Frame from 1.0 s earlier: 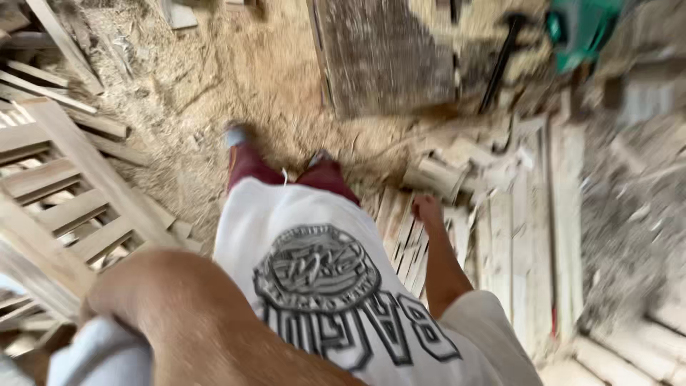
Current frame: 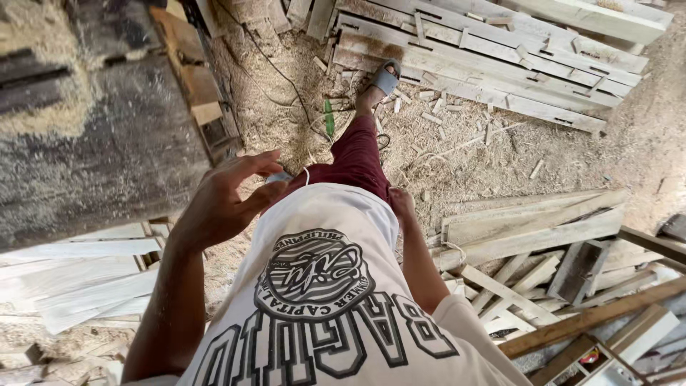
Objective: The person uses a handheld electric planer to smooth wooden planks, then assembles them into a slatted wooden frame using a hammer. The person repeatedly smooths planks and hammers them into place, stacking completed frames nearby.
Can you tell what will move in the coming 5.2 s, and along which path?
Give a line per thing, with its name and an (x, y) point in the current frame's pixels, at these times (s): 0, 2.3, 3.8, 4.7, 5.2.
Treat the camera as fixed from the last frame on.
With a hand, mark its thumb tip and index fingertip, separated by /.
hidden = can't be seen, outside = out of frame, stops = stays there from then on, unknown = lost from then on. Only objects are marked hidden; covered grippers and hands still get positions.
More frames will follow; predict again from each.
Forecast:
bundle of short wooden planks: hidden outside (373, 25) stops
second bundle of short wooden planks: hidden (309, 9) (309, 9) outside outside
left hand: (275, 190)/(271, 157) outside (326, 20)/(311, 13) outside unknown
right hand: (385, 188)/(382, 192) (396, 13)/(385, 20) (364, 12)/(360, 30) (370, 8)/(364, 24) (371, 9)/(366, 28)

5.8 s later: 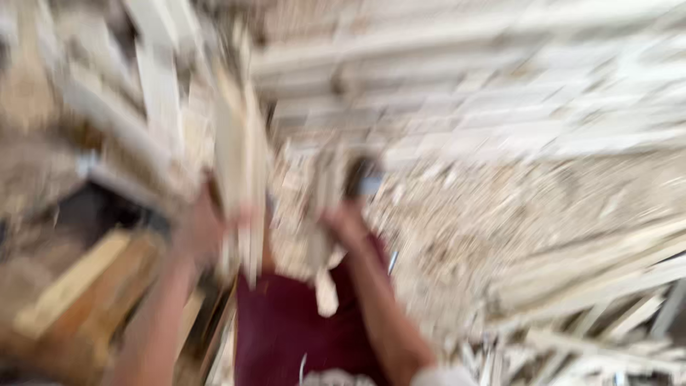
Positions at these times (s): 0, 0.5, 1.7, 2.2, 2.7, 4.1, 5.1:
green electric planer: hidden outside outside outside outside (156, 354) (132, 374)
bundle of short wooden planks: (325, 204) (288, 344) outside stops
second bundle of short wooden planks: (239, 172) (258, 343) outside stops
left hand: (259, 205)/(225, 165) (277, 377)/(264, 341) outside outside outside outside outside
right hand: (319, 205)/(311, 192) (268, 365)/(267, 347) outside outside outside outside outside

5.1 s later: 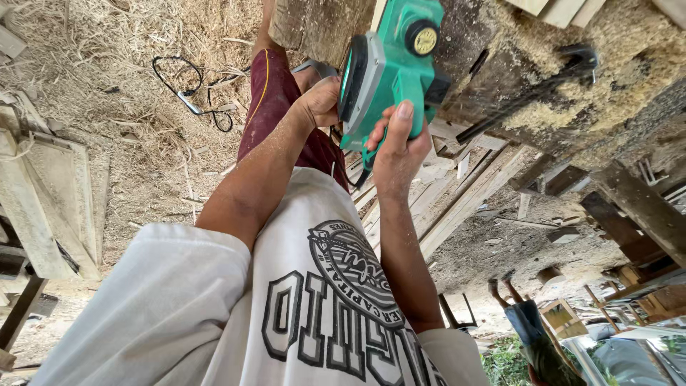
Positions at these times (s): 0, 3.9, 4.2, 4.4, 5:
green electric planer: (392, 77) (440, 196) (412, 202) (409, 182) (361, 147)
short pale wooden plank: hidden hidden (467, 15) (384, 43) (356, 42)
left hand: (371, 82)/(379, 86) (457, 23)/(449, 0) (467, 28)/outside (369, 93)/(376, 75) (348, 60)/(356, 71)
right hand: (407, 105)/(386, 117) (457, 204)/(430, 201) (425, 208)/(401, 205) (416, 190)/(394, 190) (369, 169)/(359, 179)

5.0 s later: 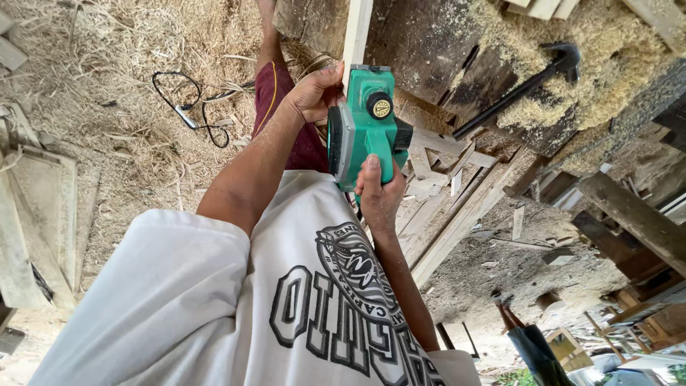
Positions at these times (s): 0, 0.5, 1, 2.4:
green electric planer: (367, 127) (374, 53) outside outside
short pale wooden plank: (357, 38) (357, 3) (359, 38) (364, 41)
left hand: (350, 56)/(356, 66) (353, 75)/(362, 72) (346, 63)/(359, 68) (356, 71)/(372, 74)
right hand: (373, 155)/(362, 168) (385, 78)/(371, 100) outside outside

